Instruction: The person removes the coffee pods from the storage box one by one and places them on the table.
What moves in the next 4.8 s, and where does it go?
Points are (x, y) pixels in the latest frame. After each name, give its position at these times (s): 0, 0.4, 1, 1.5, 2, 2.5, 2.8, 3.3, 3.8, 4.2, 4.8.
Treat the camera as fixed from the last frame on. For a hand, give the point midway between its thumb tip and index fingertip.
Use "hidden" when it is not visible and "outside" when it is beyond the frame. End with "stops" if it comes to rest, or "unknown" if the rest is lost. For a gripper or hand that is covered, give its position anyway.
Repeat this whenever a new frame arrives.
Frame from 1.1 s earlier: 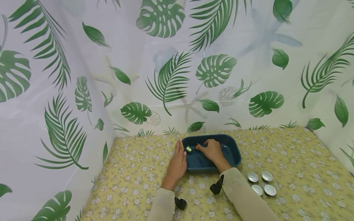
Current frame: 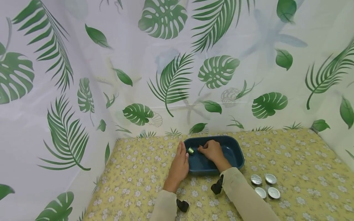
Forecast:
orange coffee pod: (201, 148) (200, 148) (200, 149) (201, 149) (203, 149) (207, 148) (209, 149) (213, 151) (219, 153) (225, 155) (232, 158)
right hand: (205, 148) (203, 147) (203, 148) (204, 147) (206, 147) (209, 146) (211, 147) (215, 148) (220, 150) (224, 151) (232, 154)

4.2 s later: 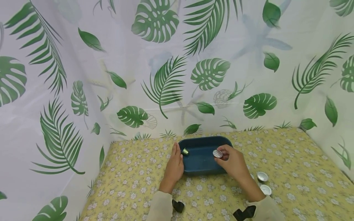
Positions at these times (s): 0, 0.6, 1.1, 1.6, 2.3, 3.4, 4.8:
orange coffee pod: (218, 154) (225, 158) (233, 161) (240, 164) (252, 167) (266, 172) (277, 176)
right hand: (218, 151) (225, 154) (231, 156) (238, 159) (248, 161) (261, 165) (270, 169)

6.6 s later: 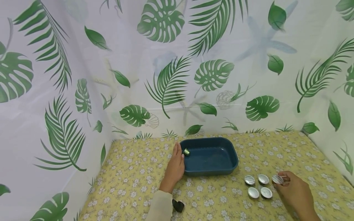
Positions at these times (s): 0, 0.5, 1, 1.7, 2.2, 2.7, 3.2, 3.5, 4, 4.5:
right hand: (272, 174) (276, 175) (282, 169) (257, 162) (241, 158) (227, 156) (220, 151) (217, 149) (207, 148) (200, 147)

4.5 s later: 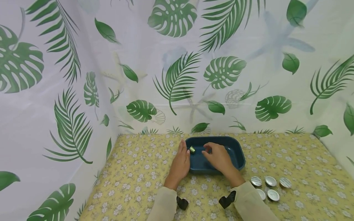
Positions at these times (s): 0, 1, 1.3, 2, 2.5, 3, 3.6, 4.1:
right hand: (206, 146) (198, 144) (197, 144) (194, 144) (194, 145) (194, 147) (197, 146) (200, 146)

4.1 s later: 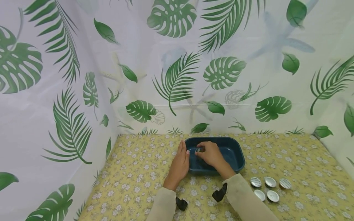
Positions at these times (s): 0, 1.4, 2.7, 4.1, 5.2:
green coffee pod: (198, 150) (209, 153) (225, 162) (252, 182) (283, 192)
right hand: (200, 146) (211, 148) (226, 155) (249, 172) (279, 183)

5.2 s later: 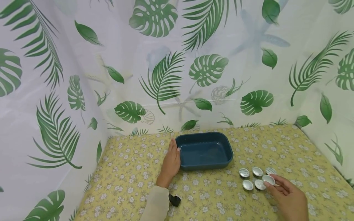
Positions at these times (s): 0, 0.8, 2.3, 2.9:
green coffee pod: (268, 180) (275, 186) (273, 185) hidden
right hand: (264, 172) (272, 176) (270, 177) unknown

